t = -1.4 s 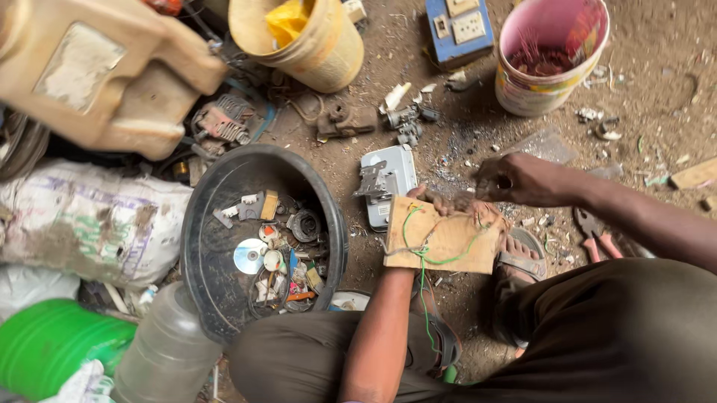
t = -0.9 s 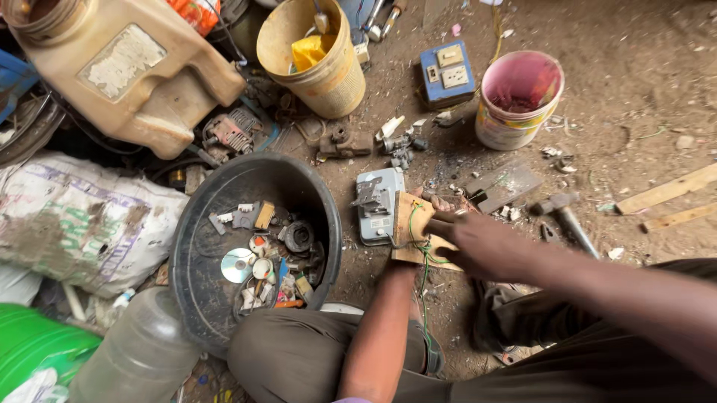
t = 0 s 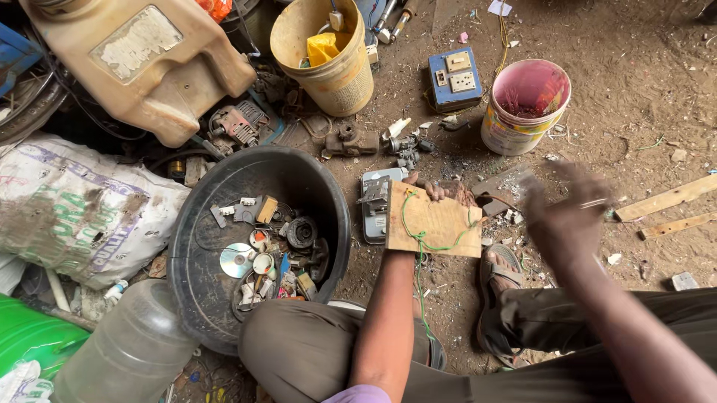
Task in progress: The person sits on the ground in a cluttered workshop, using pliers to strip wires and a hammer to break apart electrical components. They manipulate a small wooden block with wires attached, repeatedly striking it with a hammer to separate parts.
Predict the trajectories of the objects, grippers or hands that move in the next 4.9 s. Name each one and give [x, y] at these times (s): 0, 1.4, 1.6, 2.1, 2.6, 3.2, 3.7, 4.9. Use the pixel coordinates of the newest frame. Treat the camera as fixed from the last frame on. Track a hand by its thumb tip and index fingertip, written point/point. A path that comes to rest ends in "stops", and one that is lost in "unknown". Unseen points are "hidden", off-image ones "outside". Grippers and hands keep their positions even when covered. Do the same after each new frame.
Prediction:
wooden board with electrical fittings and wires: [434, 222] [446, 223] [445, 223] [454, 232] [460, 232] [461, 240] [461, 246] [453, 240]
left hand: [413, 173]/[427, 193] [432, 178]/[444, 198] [433, 179]/[446, 201] [454, 180]/[460, 200] [454, 181]/[460, 199] [465, 187]/[467, 206] [462, 190]/[467, 209] [450, 184]/[457, 207]
right hand: [523, 200]/[531, 191] [458, 234]/[457, 229] [455, 236]/[454, 230] [455, 236]/[461, 231] [486, 211]/[483, 203] [472, 228]/[473, 213] [472, 226]/[478, 225] [481, 244]/[476, 233]

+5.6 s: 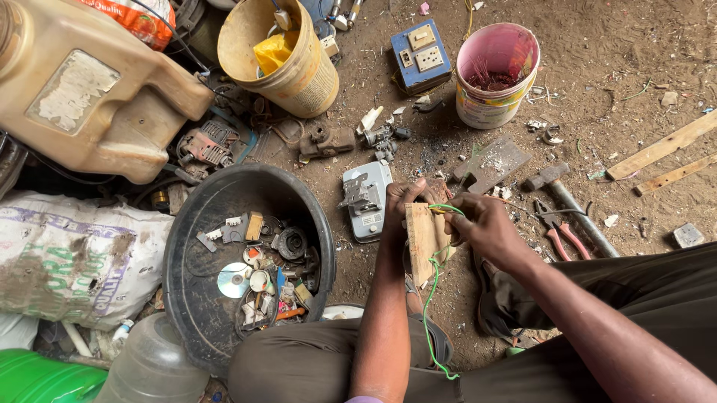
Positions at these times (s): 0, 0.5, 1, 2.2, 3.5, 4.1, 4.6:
wooden board with electrical fittings and wires: [426, 235] [429, 244] [428, 239] [437, 245] [436, 260] [436, 258] [441, 254]
left hand: [420, 182]/[429, 203] [433, 193]/[438, 212] [426, 186]/[434, 203] [445, 199]/[447, 214] [440, 207]/[447, 223] [441, 208]/[452, 222] [440, 210]/[453, 225]
right hand: [449, 218]/[447, 218] [459, 200]/[456, 192] [446, 250]/[448, 239] [461, 219]/[462, 212] [447, 251]/[456, 233] [463, 242]/[466, 215] [475, 231]/[474, 222]

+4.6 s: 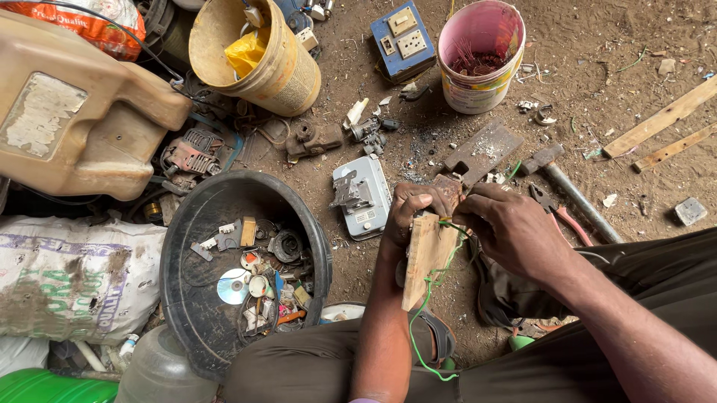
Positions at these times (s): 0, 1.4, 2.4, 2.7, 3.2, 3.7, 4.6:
wooden board with electrical fittings and wires: [429, 249] [456, 224] [454, 190] [448, 181] [444, 184] [450, 194] [451, 191]
hammer with grey metal handle: [565, 186] hidden [542, 176] [539, 175] [494, 180] [491, 186] [517, 162]
left hand: [425, 202]/[442, 215] [432, 182]/[444, 194] [439, 199]/[432, 181] [430, 192]/[433, 174] [434, 196]/[435, 180] [439, 205]/[437, 180] [440, 208]/[439, 185]
right hand: [462, 223]/[461, 213] [476, 182]/[476, 168] [543, 197]/[560, 184] [543, 189]/[548, 193] [499, 189]/[504, 188] [502, 199]/[505, 195] [519, 173]/[522, 183]

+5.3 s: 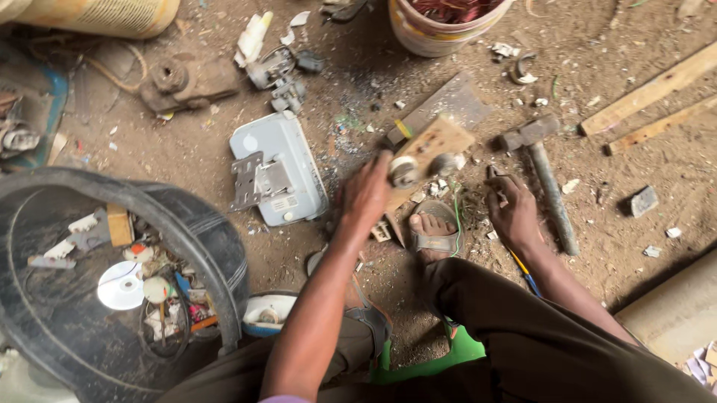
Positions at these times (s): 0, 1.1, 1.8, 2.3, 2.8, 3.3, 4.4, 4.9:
wooden board with electrical fittings and wires: [417, 168] [410, 177] [412, 187] [409, 194] [411, 197] [410, 198] [408, 193] [406, 190]
left hand: [390, 183]/[385, 161] [392, 197]/[387, 165] [401, 201]/[402, 169] [426, 203]/[428, 158] [430, 206]/[441, 158] [428, 206]/[435, 161] [447, 199]/[430, 174] [442, 175]/[433, 164]
right hand: [491, 189]/[488, 184] [424, 166]/[434, 163] [439, 179]/[440, 177] [441, 186]/[439, 185] [444, 190]/[437, 196] [441, 194]/[439, 191] [471, 197]/[468, 197] [480, 214]/[480, 212]

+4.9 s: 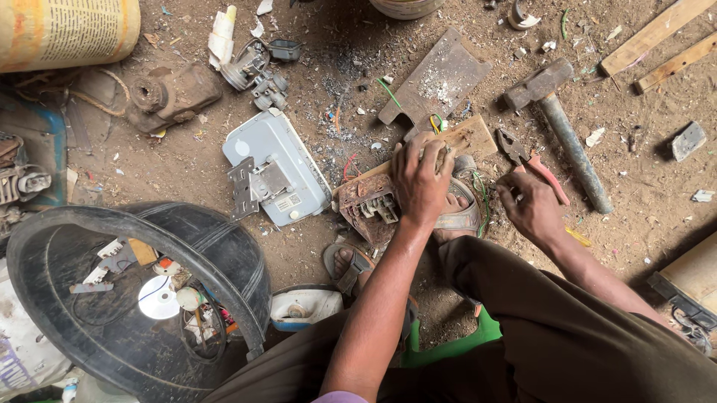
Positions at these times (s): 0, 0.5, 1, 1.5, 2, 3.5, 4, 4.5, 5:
red-handled pliers: [527, 160] [527, 160] [527, 160] [527, 160] [527, 160] [527, 160] [527, 160] [537, 164] [502, 164]
screwdriver with blue handle and yellow shaft: [549, 234] [549, 234] [552, 216] [506, 160] [505, 151] [502, 141] [500, 213] [500, 221] [500, 221]
left hand: [452, 153]/[440, 143] [438, 155]/[440, 143] [434, 152]/[433, 139] stops
right hand: [502, 188]/[502, 186] [552, 192]/[549, 189] [552, 223]/[550, 222] [527, 177]/[513, 163] [533, 171]/[523, 156] [542, 150]/[527, 143] [511, 218]/[511, 205] [540, 204]/[544, 176] [523, 191]/[509, 188]

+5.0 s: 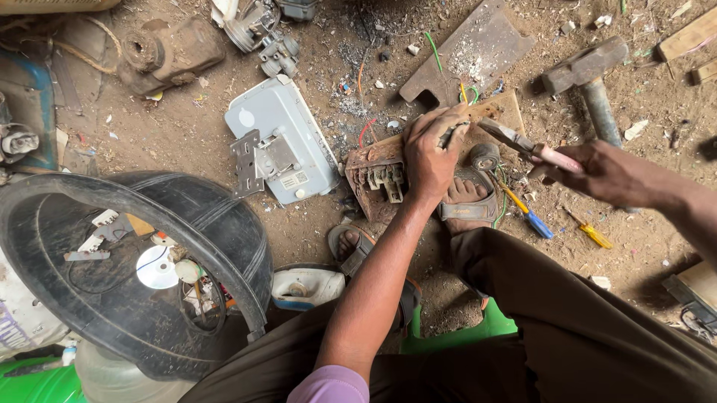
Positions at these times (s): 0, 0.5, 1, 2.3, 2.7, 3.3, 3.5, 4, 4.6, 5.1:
red-handled pliers: [533, 149] [535, 140] [536, 137] [540, 135] [536, 132] [536, 119] stops
left hand: [461, 131]/[461, 110] [465, 130]/[466, 119] [462, 132]/[467, 121] [464, 133]/[469, 123] [463, 133]/[468, 123] [470, 130]/[472, 118] [470, 130]/[472, 119] [468, 131]/[472, 122] [468, 131]/[473, 119] [470, 130]/[471, 113]
right hand: [550, 179]/[534, 173] [568, 170]/[559, 164] [566, 159]/[570, 162] [565, 154]/[572, 162] [574, 152]/[570, 147] [596, 130]/[556, 124] [597, 134]/[559, 129] [588, 123]/[553, 131] [584, 137]/[583, 103] [579, 130]/[562, 115]

